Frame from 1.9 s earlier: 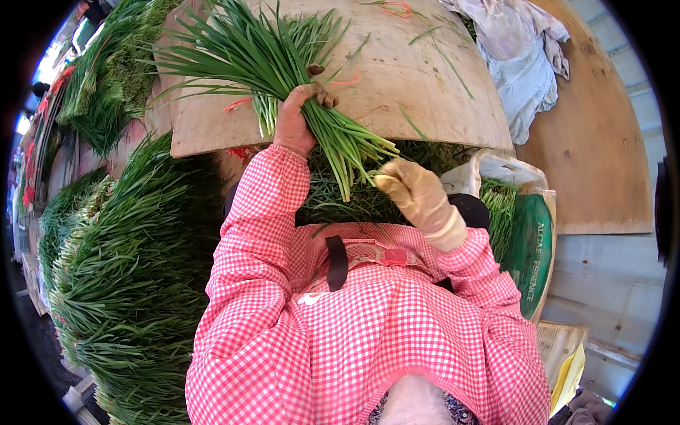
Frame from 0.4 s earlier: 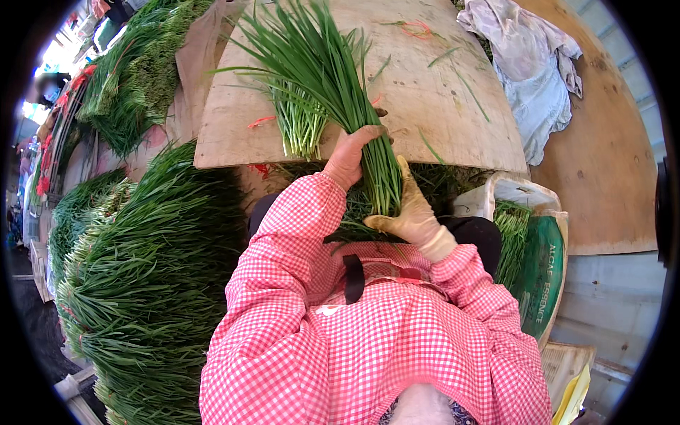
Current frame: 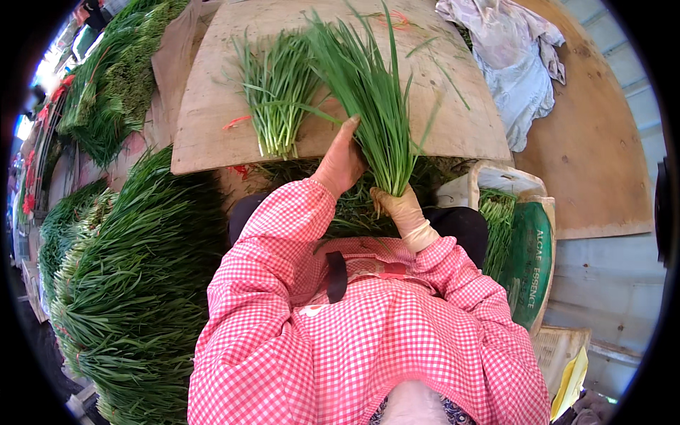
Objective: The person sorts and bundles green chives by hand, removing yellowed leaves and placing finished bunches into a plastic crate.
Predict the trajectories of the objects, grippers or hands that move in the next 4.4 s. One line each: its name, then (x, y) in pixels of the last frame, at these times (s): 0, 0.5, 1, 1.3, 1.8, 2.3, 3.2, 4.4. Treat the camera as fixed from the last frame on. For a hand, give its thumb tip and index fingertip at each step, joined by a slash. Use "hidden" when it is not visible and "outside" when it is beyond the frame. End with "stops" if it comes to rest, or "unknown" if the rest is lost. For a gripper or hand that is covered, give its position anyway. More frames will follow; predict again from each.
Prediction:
bunch of green chives: (378, 119) (376, 138) (377, 146) (373, 142) (371, 149) (372, 152) (371, 153) (364, 129)
left hand: (358, 118)/(382, 123) (385, 174)/(390, 177) (389, 188)/(392, 193) (381, 191)/(384, 191) (376, 209)/(377, 201) (374, 204)/(378, 198) (372, 206)/(377, 201) (372, 169)/(380, 168)
right hand: (373, 189)/(378, 186) (380, 197)/(376, 188) (383, 196)/(362, 218) (369, 225)/(367, 247) (386, 201)/(389, 169) (464, 153)/(466, 152) (445, 137)/(448, 140) (402, 183)/(394, 188)

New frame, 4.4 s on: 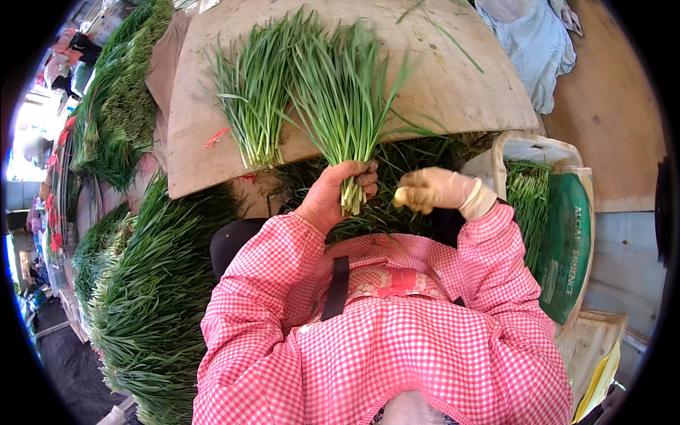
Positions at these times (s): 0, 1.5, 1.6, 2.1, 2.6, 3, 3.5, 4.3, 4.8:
bunch of green chives: (346, 119) (328, 102) (307, 104) (266, 122) (276, 122) (273, 115) (348, 117) (394, 139) (399, 144)
left hand: (362, 166)/(374, 162) (391, 165)/(375, 138) (381, 152)/(371, 135) (276, 107)/(282, 98) (281, 115)/(284, 95) (295, 120)/(299, 101) (367, 169)/(368, 152) (380, 196)/(380, 179) (385, 199)/(386, 180)
right hand: (401, 177)/(396, 181) (368, 181)/(376, 154) (367, 185)/(372, 154) (388, 179)/(392, 175) (372, 175)/(373, 177) (364, 188)/(372, 196) (408, 136)/(414, 119) (417, 127)/(436, 97) (445, 110)/(446, 111)

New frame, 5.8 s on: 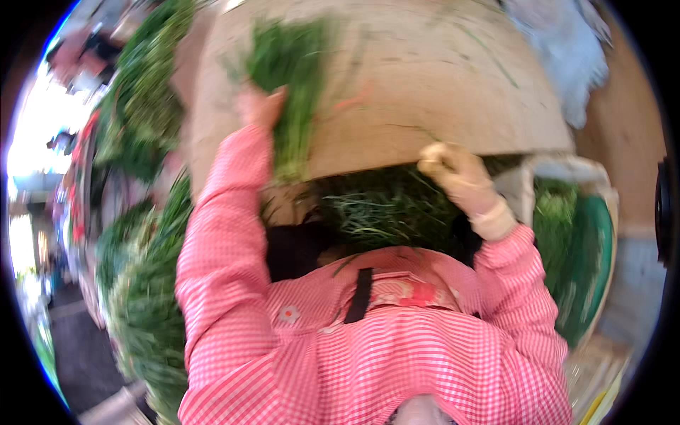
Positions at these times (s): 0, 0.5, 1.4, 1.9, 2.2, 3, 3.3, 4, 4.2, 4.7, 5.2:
bunch of green chives: (292, 96) (286, 88) (276, 92) stops
bunch of green chives: hidden hidden (491, 270) (496, 273) (489, 269) (512, 268) (529, 264) (534, 273) (541, 276) (546, 277) (536, 251)
left hand: (280, 89)/(240, 82) (284, 90)/(263, 60) (376, 221)/(388, 197) (376, 235)/(388, 213) (379, 236)/(391, 216) (491, 248)/(501, 230) (541, 294)/(540, 288) (528, 312)/(522, 303) (534, 310)/(522, 296) (539, 312)/(528, 285) (537, 285)/(533, 281)
right hand: (420, 169)/(424, 167) (468, 231)/(460, 217) (474, 309)/(485, 309) (489, 309)/(481, 311) (484, 309)/(482, 310) (492, 312)/(493, 310) (504, 314)/(502, 309) (510, 316)/(511, 306) (521, 317)/(522, 309) (522, 314)/(529, 300) (504, 317)/(521, 292)

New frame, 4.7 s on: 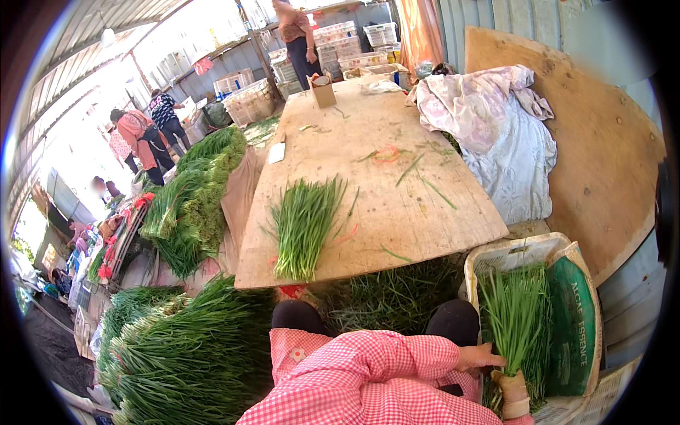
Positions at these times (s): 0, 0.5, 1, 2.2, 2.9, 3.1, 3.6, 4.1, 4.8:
bunch of green chives: (513, 338) (489, 316) (478, 305) (476, 293) (405, 251) (384, 273) (387, 280) (382, 283) (386, 249)
few loose chive stalks: hidden hidden hidden (522, 398) (541, 394) (543, 357) (410, 279) hidden hidden
left hand: (505, 361)/(498, 350) (488, 335)/(489, 337) (486, 318)/(487, 325) (489, 302)/(492, 312) (408, 268)/(422, 269) (385, 280)/(396, 284) (378, 292)/(400, 291) (373, 288)/(392, 284) (385, 271)/(387, 259)
right hand: (494, 372)/(501, 361) (452, 357)/(477, 346) (470, 374)/(506, 349) (518, 409)/(517, 406) (557, 397)/(570, 387) (574, 345)/(579, 337) (419, 308)/(406, 315) (388, 341)/(392, 355) (417, 324)/(429, 288)

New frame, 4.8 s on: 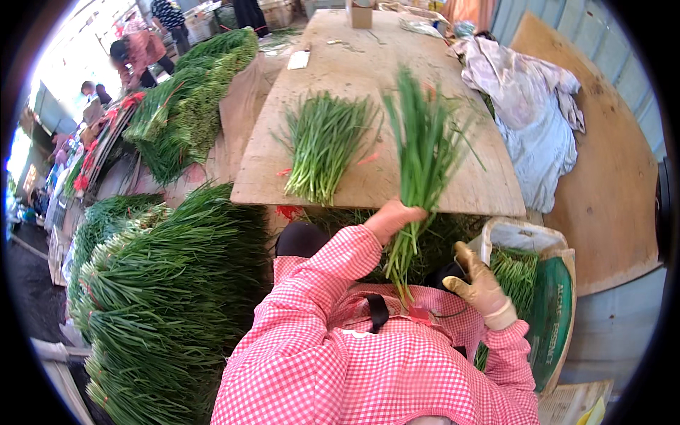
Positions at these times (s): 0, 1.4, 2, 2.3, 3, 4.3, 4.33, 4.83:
bunch of green chives: (419, 189) (439, 179) hidden hidden (440, 179) (431, 150) (433, 150) (447, 127)
left hand: (424, 214)/(424, 202) (342, 395)/(335, 394) (359, 393)/(365, 389) (334, 398)/(324, 399) (307, 395)/(300, 390) (400, 240)/(390, 180) (406, 235)/(395, 174) (432, 177)/(415, 117)
right hand: (448, 281)/(462, 245) (440, 156)/(429, 162) (411, 145)/(411, 153) (426, 143)/(427, 151) (434, 162)/(435, 170) (403, 184)/(407, 166) (404, 182)/(410, 162) (419, 158)/(425, 133)

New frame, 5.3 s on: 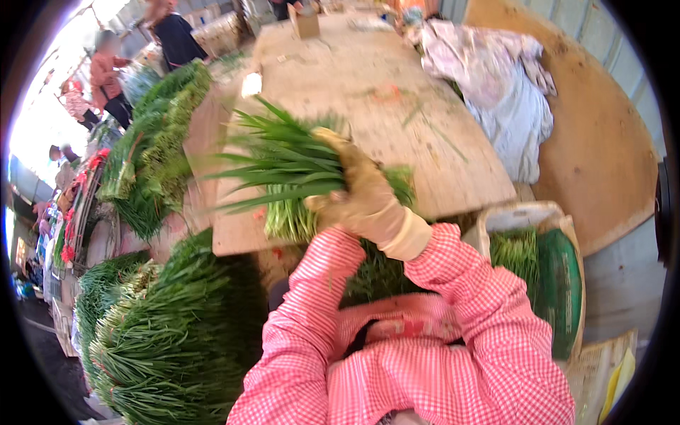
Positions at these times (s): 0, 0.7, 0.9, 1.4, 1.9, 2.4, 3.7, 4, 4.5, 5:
bunch of green chives: (319, 170) (292, 228) (293, 227) (298, 221) (290, 233) (309, 239) (301, 235) (302, 236) (310, 232) (305, 230)
left hand: (349, 170)/(359, 157) (269, 210)/(276, 192) (267, 210)/(274, 192) (303, 223)/(311, 206) (258, 217)/(264, 199) (279, 215)/(293, 199) (270, 208)/(277, 199) (269, 210)/(277, 199) (280, 209)/(286, 198) (272, 206)/(278, 197)
right hand: (317, 201)/(326, 136) (425, 254)/(422, 256) (425, 257)/(412, 266) (367, 270)/(363, 264) (393, 278)/(389, 278) (419, 204)/(414, 224) (431, 267)/(425, 276) (411, 273)/(402, 274) (391, 256)/(378, 249) (506, 261)/(486, 253)

